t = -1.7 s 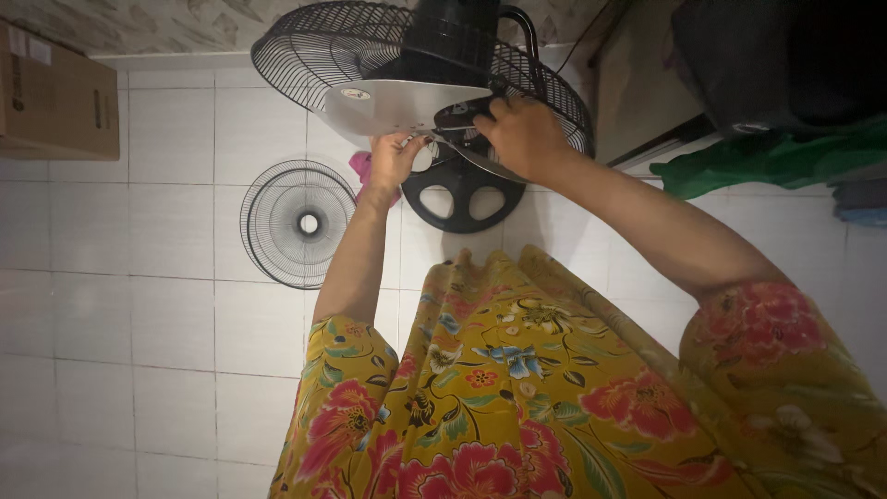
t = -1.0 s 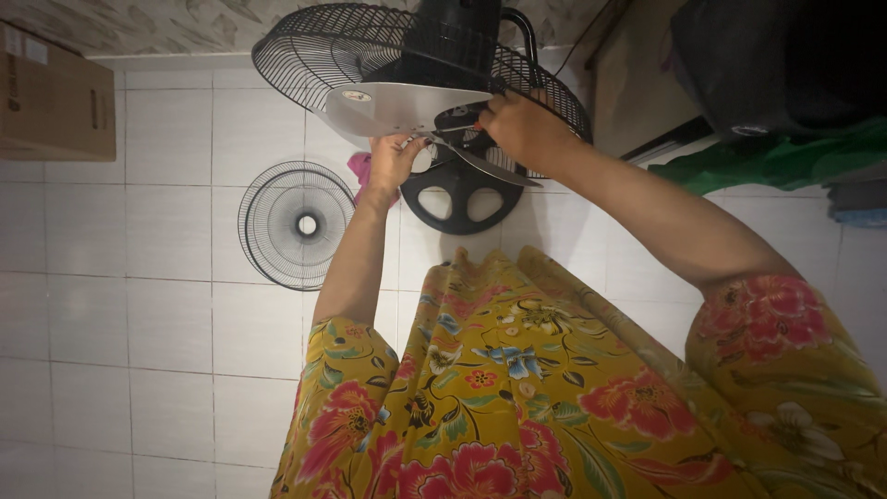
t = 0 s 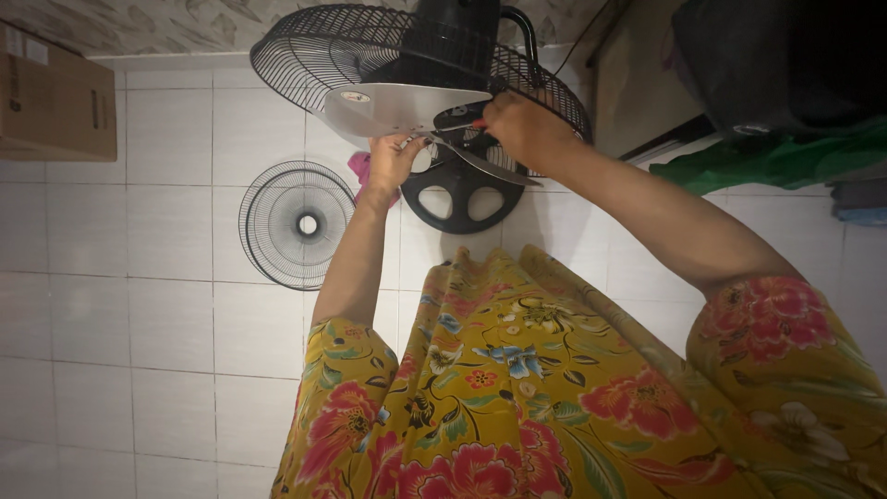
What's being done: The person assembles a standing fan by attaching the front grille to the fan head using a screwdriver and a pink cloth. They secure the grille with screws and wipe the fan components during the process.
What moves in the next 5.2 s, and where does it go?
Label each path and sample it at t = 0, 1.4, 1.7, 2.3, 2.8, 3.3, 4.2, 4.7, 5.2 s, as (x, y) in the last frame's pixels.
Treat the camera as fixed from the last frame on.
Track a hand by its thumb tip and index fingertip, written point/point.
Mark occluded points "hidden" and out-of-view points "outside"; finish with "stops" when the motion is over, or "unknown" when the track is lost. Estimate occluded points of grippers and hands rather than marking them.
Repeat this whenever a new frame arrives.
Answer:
right hand: (491, 133)/(495, 122) (485, 145)/(490, 132) (474, 142)/(493, 134) (494, 159)/(500, 129) (496, 160)/(504, 130) (491, 157)/(500, 138) (485, 139)/(497, 132) (493, 139)/(497, 129) (495, 143)/(500, 136)

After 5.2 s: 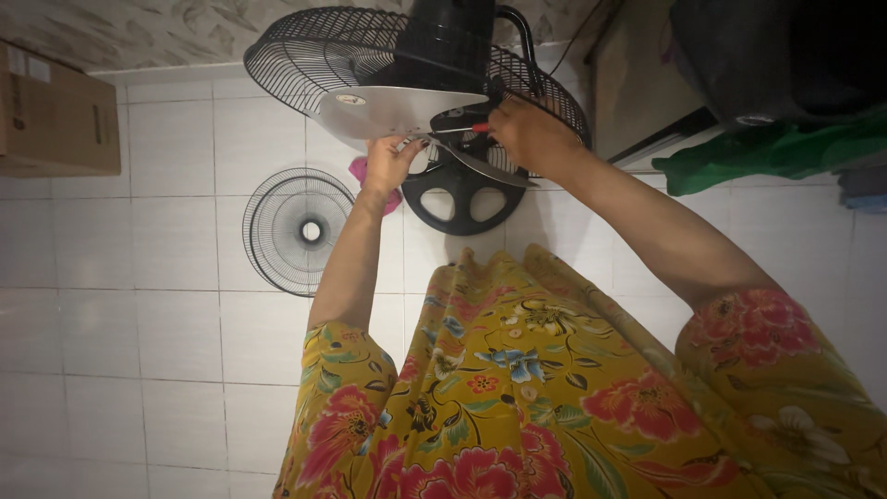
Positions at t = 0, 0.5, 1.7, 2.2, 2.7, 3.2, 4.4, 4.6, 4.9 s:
red-handled screwdriver: (478, 128) (476, 132) (480, 142) stops
right hand: (496, 140)/(501, 133) (504, 142)/(500, 132) (495, 146)/(500, 139) (492, 153)/(503, 136) (496, 157)/(503, 136) (489, 164)/(500, 137) (497, 163)/(505, 137) (494, 153)/(506, 145) (491, 154)/(508, 140)

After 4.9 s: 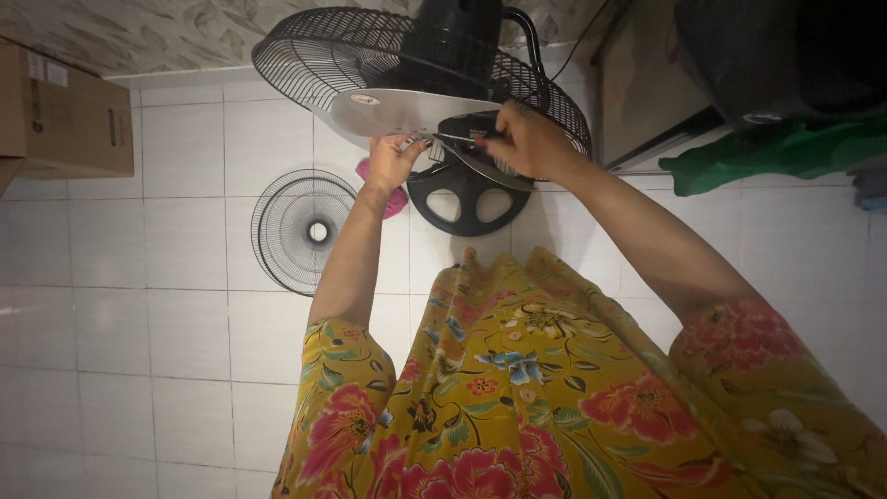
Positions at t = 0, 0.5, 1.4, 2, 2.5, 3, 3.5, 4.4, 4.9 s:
right hand: (490, 148)/(508, 134) (505, 142)/(501, 135) (492, 142)/(493, 139) (493, 146)/(497, 132) (482, 142)/(482, 152) (487, 141)/(480, 135) (489, 139)/(488, 135) (495, 142)/(500, 131) (499, 145)/(499, 131)

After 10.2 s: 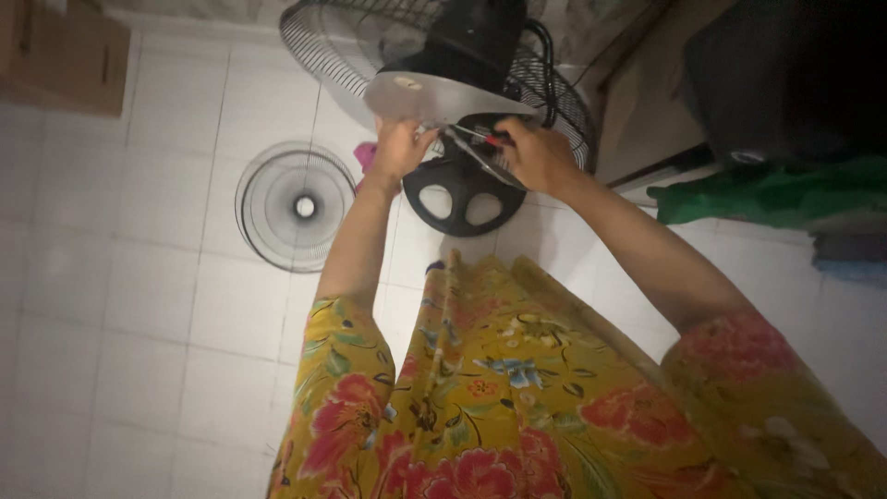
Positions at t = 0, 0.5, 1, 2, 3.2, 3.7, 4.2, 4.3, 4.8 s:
red-handled screwdriver: (491, 140) (495, 178) (451, 183) (434, 233) stops
round wire front grille: (301, 207) (301, 207) (301, 207) (284, 160) (210, 78) (195, 43) (158, 49) (163, 53) (176, 42)
pink cloth: (366, 158) (366, 158) (366, 158) (350, 94) outside (336, 75) (190, 37) (197, 21) (277, 48)
silver fan blade assembly: (439, 119) (481, 94) (481, 94) hidden hidden hidden hidden hidden hidden
left hand: (436, 135)/(428, 126) (410, 179)/(388, 137) (352, 229)/(341, 204) (304, 282)/(305, 277) (162, 100)/(178, 117) (66, 97)/(109, 110) (115, 71)/(149, 90) (129, 79)/(161, 99) (115, 82)/(152, 104)
right hand: (509, 153)/(506, 134) (500, 192)/(503, 174) (453, 197)/(455, 185) (436, 182)/(420, 148) outside (394, 97)/(399, 74) (246, 99)/(220, 72) (231, 54)/(216, 33) (336, 88)/(328, 61)

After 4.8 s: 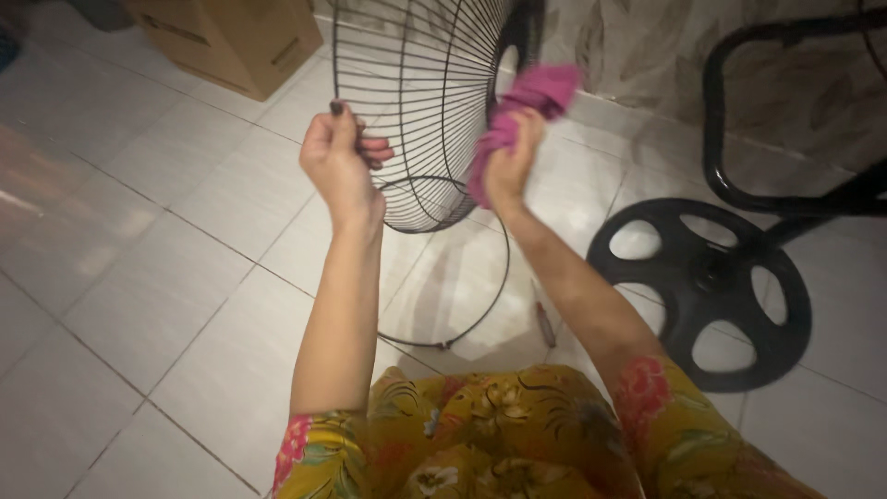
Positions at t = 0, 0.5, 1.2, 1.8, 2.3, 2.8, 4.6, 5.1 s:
round wire front grille: (430, 90) (447, 134) (430, 178) (422, 159) (454, 176) (463, 161) hidden hidden
thin black grille ring: (423, 261) (423, 261) (423, 261) (423, 261) (423, 261) (423, 261) (423, 261) (428, 228)
pink cloth: (518, 118) (598, 69) (507, 165) (447, 232) (549, 137) (432, 144) (541, 254) (541, 254)
left hand: (335, 99)/(356, 127) (327, 91)/(331, 120) (349, 72)/(341, 113) (336, 123)/(317, 83) (349, 143)/(345, 61) (372, 123)/(360, 48) unknown
right hand: (506, 145)/(512, 118) (592, 63)/(614, 27) (541, 191)/(513, 151) (452, 258)/(434, 239) (569, 141)/(574, 118) (399, 184)/(410, 136) (486, 307)/(473, 300) (481, 297)/(474, 294)

